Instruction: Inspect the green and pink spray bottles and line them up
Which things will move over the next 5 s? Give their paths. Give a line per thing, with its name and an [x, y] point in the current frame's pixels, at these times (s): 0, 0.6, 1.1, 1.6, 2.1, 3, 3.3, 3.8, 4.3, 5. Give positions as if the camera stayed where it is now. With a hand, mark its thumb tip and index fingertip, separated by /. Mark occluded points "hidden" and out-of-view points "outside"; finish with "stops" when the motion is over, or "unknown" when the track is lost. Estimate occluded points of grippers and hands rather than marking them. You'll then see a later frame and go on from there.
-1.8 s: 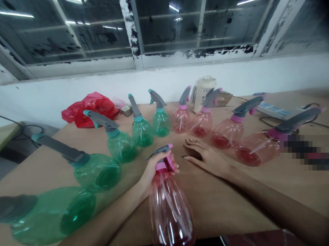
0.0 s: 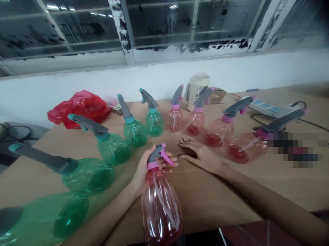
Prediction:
pink spray bottle: [160, 198] [162, 202] [161, 198] [160, 199] [161, 196] [160, 195] [160, 195] [160, 195] [160, 195] [161, 188]
left hand: [156, 145]/[171, 155] [158, 149]/[162, 160] [155, 146]/[168, 153] [156, 147]/[164, 156] [154, 146]/[169, 151] [154, 146]/[167, 151] [153, 146]/[168, 150] [154, 145]/[168, 151] [154, 146]/[168, 151] [151, 144]/[162, 148]
right hand: [183, 158]/[179, 145] [183, 157]/[179, 145] [183, 157]/[179, 145] [184, 157]/[180, 145] [184, 157]/[180, 146] [184, 157]/[180, 146] [184, 157]/[180, 146] [184, 157]/[180, 146] [184, 157]/[180, 146] [181, 172]/[177, 165]

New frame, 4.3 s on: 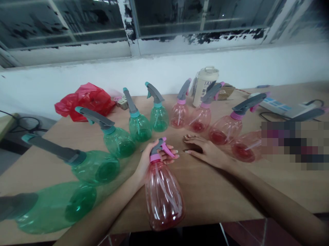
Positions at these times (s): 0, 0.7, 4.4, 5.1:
pink spray bottle: [163, 188] [164, 179] [283, 161] [283, 161]
green spray bottle: [53, 208] [53, 208] [95, 202] [213, 231]
left hand: [158, 140]/[172, 147] [156, 139]/[167, 143] [122, 214]/[97, 187] outside/[195, 202]
right hand: [188, 153]/[184, 142] [186, 168]/[181, 160] [283, 205]/[287, 183] [226, 158]/[207, 158]

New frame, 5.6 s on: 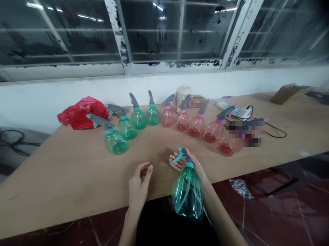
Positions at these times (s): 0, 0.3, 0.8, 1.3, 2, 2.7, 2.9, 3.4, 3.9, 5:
green spray bottle: [187, 190] [182, 195] [183, 199] [183, 195] [183, 198] [187, 198] [188, 198] [183, 197] stops
left hand: [151, 167]/[149, 164] [150, 169]/[148, 165] [150, 168]/[147, 164] [155, 168]/[150, 158] stops
right hand: [186, 149]/[178, 155] [182, 153]/[174, 159] [182, 156]/[174, 160] [183, 154]/[175, 157] [181, 157]/[173, 162] [182, 155]/[179, 159] [183, 153]/[177, 159] [184, 152]/[174, 158] [183, 154]/[181, 159] [186, 152]/[176, 158]

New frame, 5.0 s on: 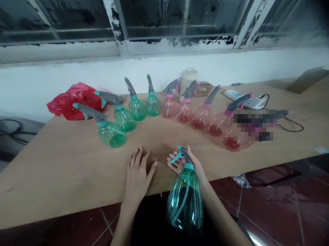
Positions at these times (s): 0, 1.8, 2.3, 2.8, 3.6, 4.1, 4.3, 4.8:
green spray bottle: [185, 197] hidden hidden [94, 163] stops
green spray bottle: [111, 133] [111, 133] [111, 136] [136, 144] [169, 163] [180, 168] [184, 169] [179, 183]
right hand: [187, 147]/[177, 154] [103, 174]/[97, 142] [94, 135]/[109, 123] [123, 144]/[133, 132] [182, 146]/[178, 144] [194, 136]/[186, 139] [191, 138]/[186, 138] [185, 140]/[173, 146]

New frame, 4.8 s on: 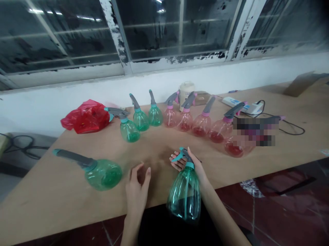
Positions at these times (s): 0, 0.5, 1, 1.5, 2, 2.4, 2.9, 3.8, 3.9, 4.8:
green spray bottle: [185, 191] [187, 197] [188, 199] [185, 198] [188, 200] [187, 199] [187, 198] [188, 197] [190, 197] [187, 188]
left hand: [148, 170]/[144, 165] [157, 171]/[148, 160] stops
right hand: [188, 148]/[177, 153] [192, 151]/[179, 157] [191, 153]/[185, 156] [191, 152]/[181, 159] [190, 156]/[187, 159] [191, 153]/[182, 157] [192, 152]/[184, 159] [194, 149]/[183, 157] [193, 149]/[186, 154] [193, 143]/[183, 148]

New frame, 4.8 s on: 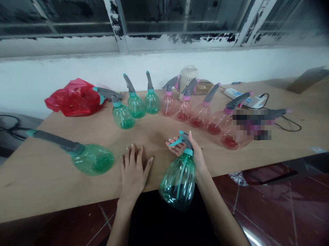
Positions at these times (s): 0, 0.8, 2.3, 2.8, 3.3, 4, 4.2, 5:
green spray bottle: [91, 158] [91, 158] [72, 140] [76, 141] stops
green spray bottle: [178, 178] [174, 179] [101, 129] [101, 126] stops
green spray bottle: [122, 115] [122, 115] [122, 115] [122, 115] [122, 118] [137, 132] [151, 139] [174, 146]
left hand: [150, 160]/[142, 148] [150, 160]/[142, 148] [92, 144]/[77, 137] unknown
right hand: [189, 133]/[178, 138] [185, 133]/[172, 136] [65, 112]/[80, 106] [89, 130]/[101, 111] [119, 112]/[125, 106] [125, 125]/[133, 117] [144, 135]/[148, 124] [167, 128]/[160, 119]

